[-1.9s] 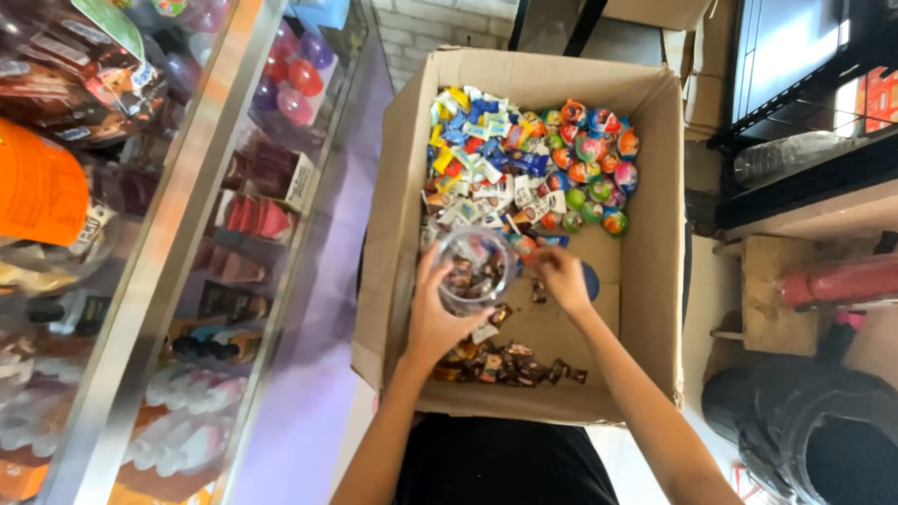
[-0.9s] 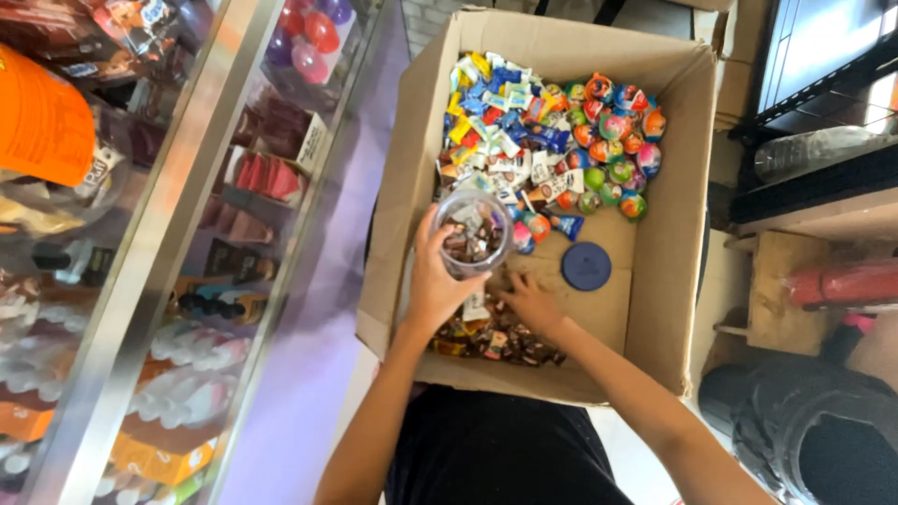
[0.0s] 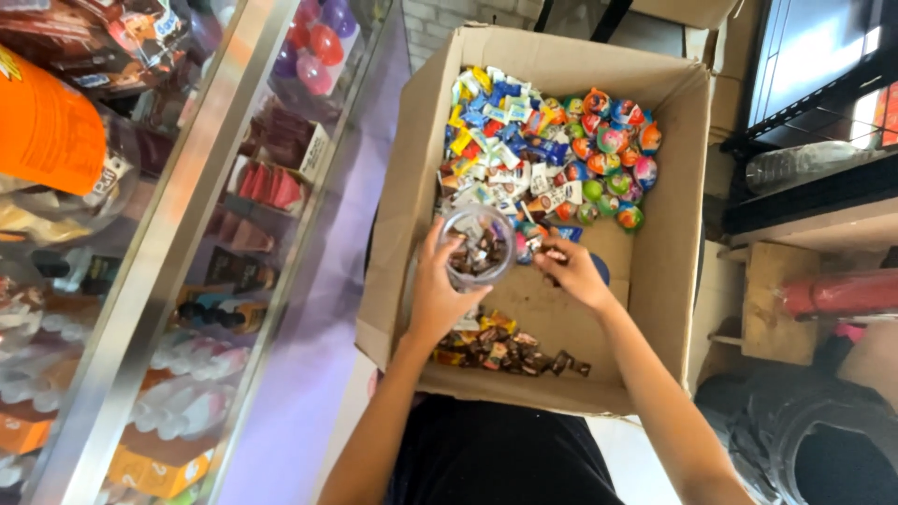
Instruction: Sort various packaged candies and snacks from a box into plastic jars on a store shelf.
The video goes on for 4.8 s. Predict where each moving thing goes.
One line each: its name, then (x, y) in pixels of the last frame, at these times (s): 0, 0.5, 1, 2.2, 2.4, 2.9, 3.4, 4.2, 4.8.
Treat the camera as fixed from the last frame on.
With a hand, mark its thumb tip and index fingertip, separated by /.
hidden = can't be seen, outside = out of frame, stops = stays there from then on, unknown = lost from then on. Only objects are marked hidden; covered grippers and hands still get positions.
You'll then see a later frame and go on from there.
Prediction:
small bunch of brown wrapped candies: (551, 255) (532, 246) (514, 239) hidden hidden hidden hidden hidden hidden
handful of brown wrapped candies: (528, 356) (528, 356) (528, 356) (509, 358) (524, 343) (543, 295) (536, 284) (532, 256) (508, 247)
left hand: (488, 287)/(455, 240) (495, 288)/(470, 245) (498, 290)/(474, 242) (497, 288)/(469, 239) stops
right hand: (538, 259)/(537, 253) (510, 258)/(514, 244) (512, 244)/(500, 225) (514, 372)/(499, 356) (531, 353)/(525, 344) (540, 309)/(532, 309) (522, 276)/(524, 285) (505, 258)/(497, 221) (487, 249)/(497, 229)

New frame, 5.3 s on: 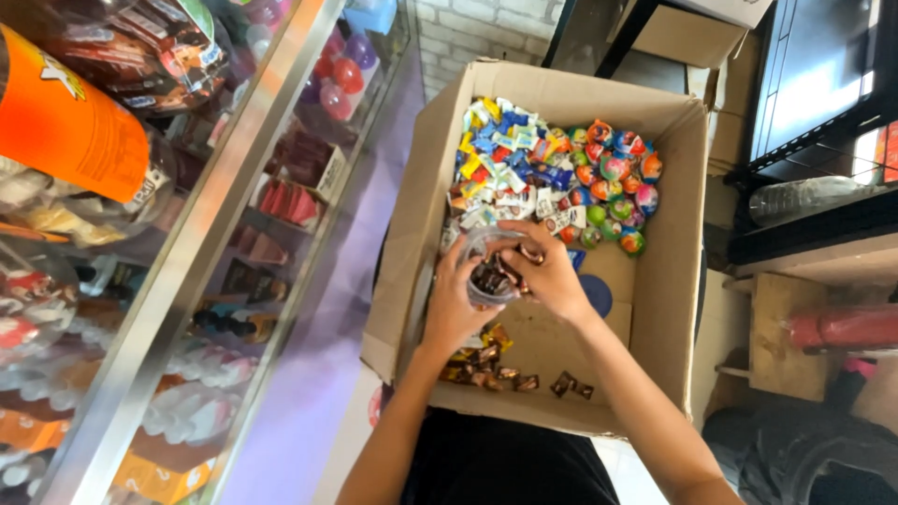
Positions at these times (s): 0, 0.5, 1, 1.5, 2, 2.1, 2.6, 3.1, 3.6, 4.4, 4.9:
handful of brown wrapped candies: (519, 262) (529, 245) (517, 251) hidden hidden hidden hidden hidden hidden hidden hidden
handful of brown wrapped candies: (505, 377) (505, 377) (505, 377) (505, 377) (505, 377) (516, 373) (496, 360) (494, 359) (496, 358) (502, 360) (549, 305)
right hand: (507, 253)/(500, 227) (515, 231)/(504, 226) (511, 250)/(497, 217) (541, 260)/(542, 245) (556, 400)/(552, 378) (549, 397)/(542, 375) (530, 383)/(484, 360) (517, 373)/(486, 347) (515, 364)/(496, 353) (519, 374)/(499, 377) (542, 314)/(545, 306)

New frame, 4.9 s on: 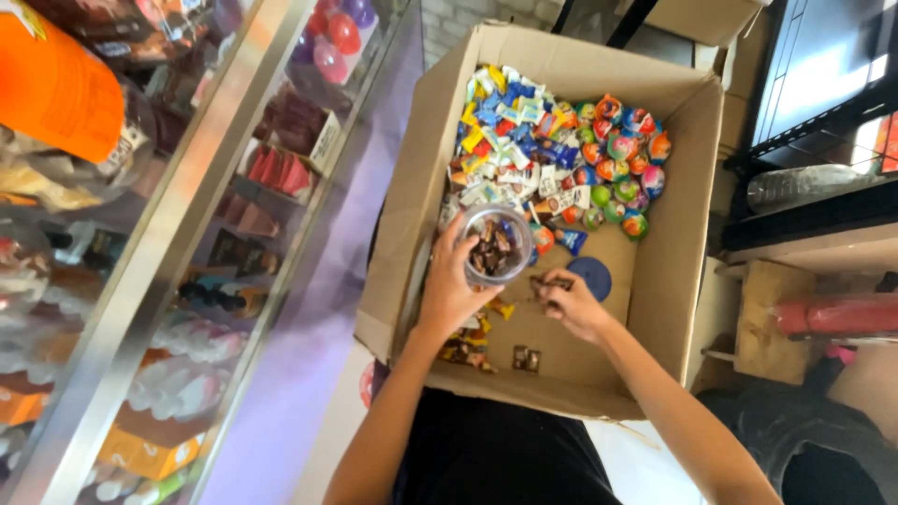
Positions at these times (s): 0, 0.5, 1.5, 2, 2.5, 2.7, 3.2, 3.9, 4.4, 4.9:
clear plastic jar: (494, 245) (494, 247) (492, 248) (492, 248) (483, 237) (466, 226) (450, 224) (440, 228) (444, 229) (448, 229)
handful of brown wrapped candies: (550, 288) (558, 249) (536, 237) (528, 243) hidden hidden hidden hidden hidden hidden
handful of brown wrapped candies: (526, 359) (526, 359) (526, 359) (526, 359) (514, 351) (520, 348) (462, 319) (464, 310) (466, 304) (492, 295)
left hand: (501, 284)/(475, 238) (500, 289)/(473, 239) (499, 289)/(472, 240) (498, 288)/(471, 239) (492, 278)/(465, 232) (482, 270)/(435, 229) (471, 266)/(416, 232) (463, 270)/(406, 237) (469, 273)/(411, 237) (473, 272)/(413, 236)
right hand: (539, 295)/(542, 287) (524, 260)/(535, 249) (504, 249)/(504, 216) (508, 254)/(507, 236) (526, 367)/(503, 356) (528, 363)/(508, 359) (451, 316)/(442, 310) (443, 330)/(436, 286) (468, 316)/(447, 304) (429, 309)/(414, 282)

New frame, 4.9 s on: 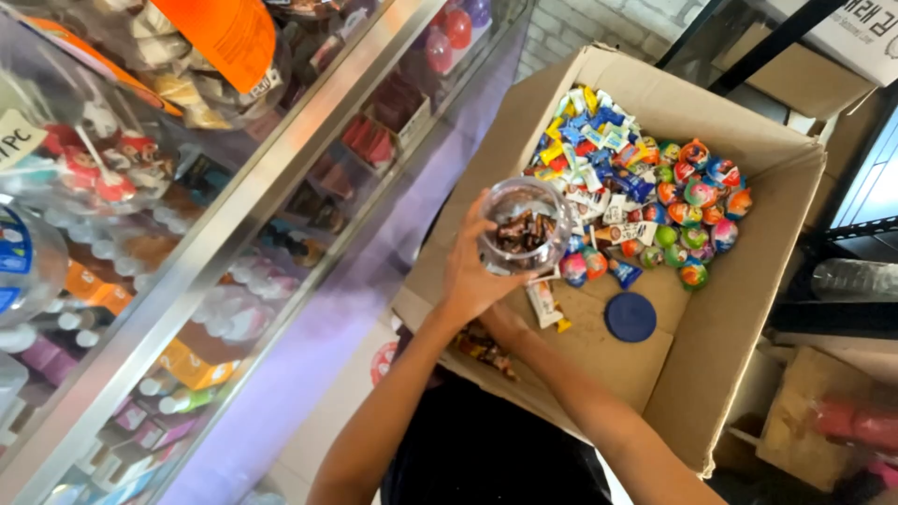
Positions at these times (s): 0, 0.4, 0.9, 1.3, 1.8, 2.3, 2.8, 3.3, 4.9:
clear plastic jar: (523, 226) (524, 230) (548, 250) (580, 277) (581, 280) (576, 282) (577, 285) (573, 275) (528, 239)
handful of brown wrapped candies: (532, 309) (564, 306) (619, 300) (635, 285) (635, 280) (627, 282) (620, 276) (608, 271) hidden
handful of brown wrapped candies: hidden hidden (502, 359) (502, 359) (502, 359) (502, 359) (502, 359) (502, 359) (475, 343)
left hand: (533, 274)/(490, 223) (532, 278)/(492, 227) (550, 295)/(521, 245) (568, 313)/(563, 266) (568, 318)/(563, 269) (567, 319)/(562, 276) (568, 324)/(565, 274) (566, 316)/(553, 267) (532, 285)/(504, 241)
right hand: (468, 305)/(461, 275) (489, 315)/(484, 285) (609, 309)/(617, 304) (606, 282)/(602, 275) (606, 277)/(606, 256) (599, 284)/(599, 252) (604, 276)/(591, 257) (594, 267)/(607, 248) (491, 352)/(467, 338)

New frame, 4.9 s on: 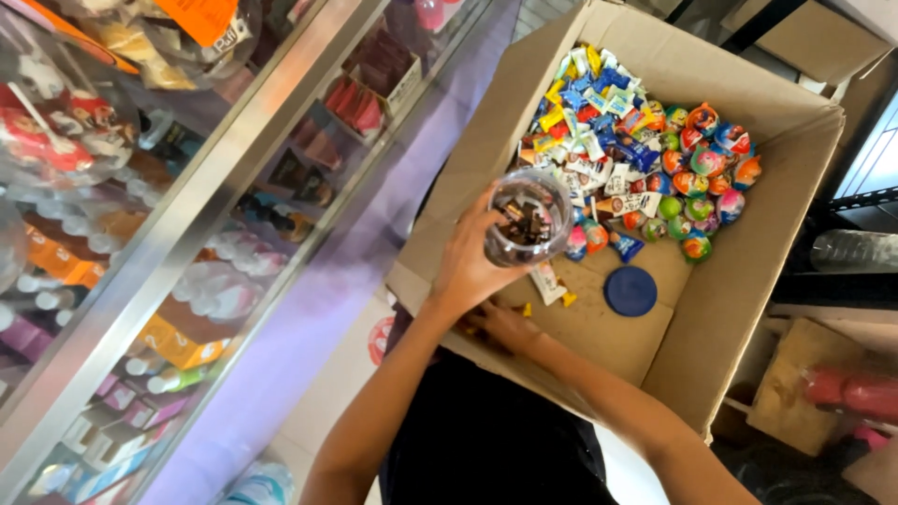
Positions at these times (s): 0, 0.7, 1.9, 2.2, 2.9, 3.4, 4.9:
clear plastic jar: (528, 217) (528, 215) (526, 221) (526, 222) (548, 232) (576, 263) (590, 269)
handful of brown wrapped candies: (473, 323) (472, 321) hidden hidden (579, 322) (635, 283) (652, 244)
left hand: (531, 266)/(502, 220) (532, 264)/(501, 217) (530, 273)/(499, 225) (526, 276)/(498, 226) (548, 274)/(522, 231) (564, 300)/(557, 262) (578, 309)/(572, 262)
right hand: (489, 332)/(465, 317) (504, 260)/(472, 247) (465, 293)/(454, 271) (464, 304)/(453, 286) (571, 321)/(567, 309) (611, 274)/(606, 271) (635, 251)/(664, 220)

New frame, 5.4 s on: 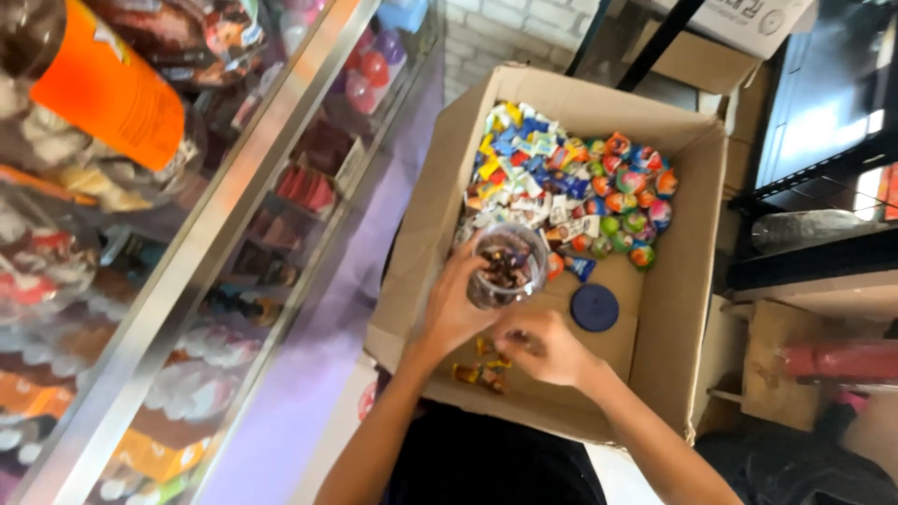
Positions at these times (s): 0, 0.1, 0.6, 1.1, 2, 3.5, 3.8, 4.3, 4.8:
clear plastic jar: (507, 264) (495, 260) (473, 256) (490, 267) (483, 264) (472, 267) (474, 270) (512, 284) (522, 288)
bunch of yellow wrapped candies: (490, 353) (490, 353) (490, 353) (490, 353) (490, 353) (489, 347) (519, 322) (569, 283) (564, 257)
left hand: (510, 308)/(483, 266) (505, 301)/(473, 261) (480, 301)/(451, 260) (491, 309)/(472, 271) (487, 307)/(461, 268) (481, 307)/(451, 271) (479, 309)/(452, 273) (512, 326)/(495, 288) (520, 330)/(501, 289)
right hand: (503, 342)/(499, 336) (474, 362)/(472, 358) (446, 354)/(429, 341) (521, 306)/(512, 287) (534, 314)/(523, 304) (500, 366)/(487, 356) (524, 336)/(520, 325) (545, 300)/(548, 278) (561, 276)/(560, 243)

